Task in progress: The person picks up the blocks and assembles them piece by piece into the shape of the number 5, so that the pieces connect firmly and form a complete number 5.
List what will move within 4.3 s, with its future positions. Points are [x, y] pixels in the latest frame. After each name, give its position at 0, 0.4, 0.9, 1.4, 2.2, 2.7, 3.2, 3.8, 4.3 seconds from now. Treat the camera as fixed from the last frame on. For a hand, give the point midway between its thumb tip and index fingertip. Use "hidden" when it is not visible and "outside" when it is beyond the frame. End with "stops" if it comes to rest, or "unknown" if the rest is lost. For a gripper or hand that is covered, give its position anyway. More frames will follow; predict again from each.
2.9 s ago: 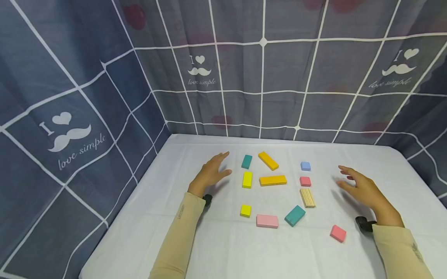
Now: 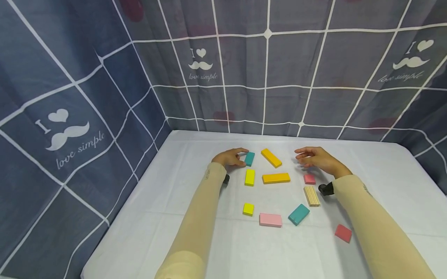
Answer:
small teal block: [249, 159] [249, 158] [249, 159] [249, 159] [249, 158] [249, 158] [249, 158] [255, 159] [260, 162]
left hand: [246, 159] [246, 159] [246, 159] [246, 159] [246, 159] [246, 159] [246, 159] [252, 161] [257, 163]
right hand: [297, 157] [290, 156] [285, 157] [278, 162] [283, 163] [287, 163] stops

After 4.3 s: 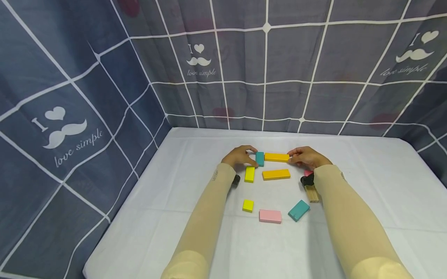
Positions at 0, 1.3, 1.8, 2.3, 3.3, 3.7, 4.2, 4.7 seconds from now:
small blue block: hidden hidden hidden [310, 160] [310, 160] [306, 159] [302, 159] [298, 159]
right hand: [288, 160] [288, 158] [294, 145] [309, 147] [316, 161] [314, 160] [308, 160] [304, 160]

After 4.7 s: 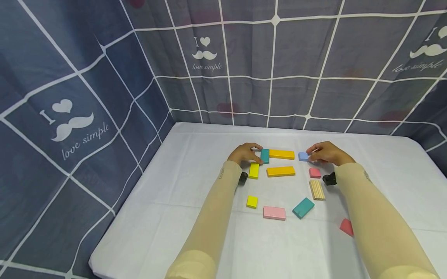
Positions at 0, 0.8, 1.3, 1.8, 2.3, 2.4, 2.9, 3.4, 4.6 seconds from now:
left hand: [262, 157] [262, 157] [262, 156] [263, 156] [259, 149] [258, 148] [256, 150] [253, 156] [250, 171]
right hand: [310, 157] [305, 156] [304, 156] [302, 153] [301, 145] [300, 145] [295, 149] [292, 157] [292, 171]

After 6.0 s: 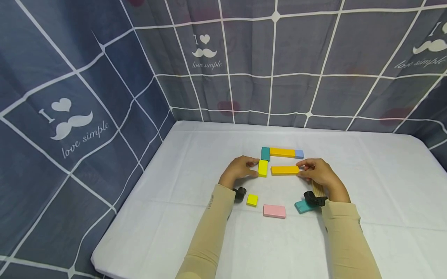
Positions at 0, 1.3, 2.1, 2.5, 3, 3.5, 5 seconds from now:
right hand: [298, 172] [295, 170] [296, 169] [302, 163] [322, 163] [329, 171] [321, 171]

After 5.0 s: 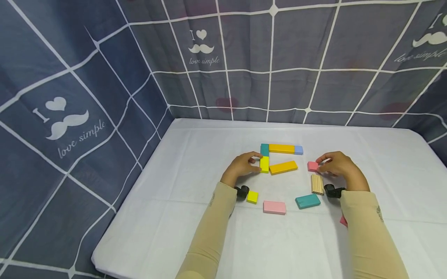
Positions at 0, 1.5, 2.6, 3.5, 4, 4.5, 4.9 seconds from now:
small pink square block: [313, 166] [303, 168] stops
right hand: [320, 167] [307, 169] [312, 163] [325, 179] [325, 186] [323, 187] [318, 186]

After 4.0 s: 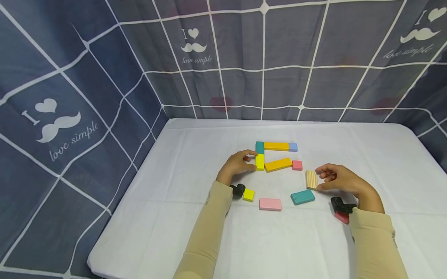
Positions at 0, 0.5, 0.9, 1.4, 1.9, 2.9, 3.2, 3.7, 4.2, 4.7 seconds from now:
striped natural wood block: [312, 180] [310, 180] [305, 179] [301, 179] stops
right hand: [319, 182] [317, 183] [312, 182] [307, 181] [307, 182] [304, 180] [304, 180] [306, 180] [305, 180] [307, 177]

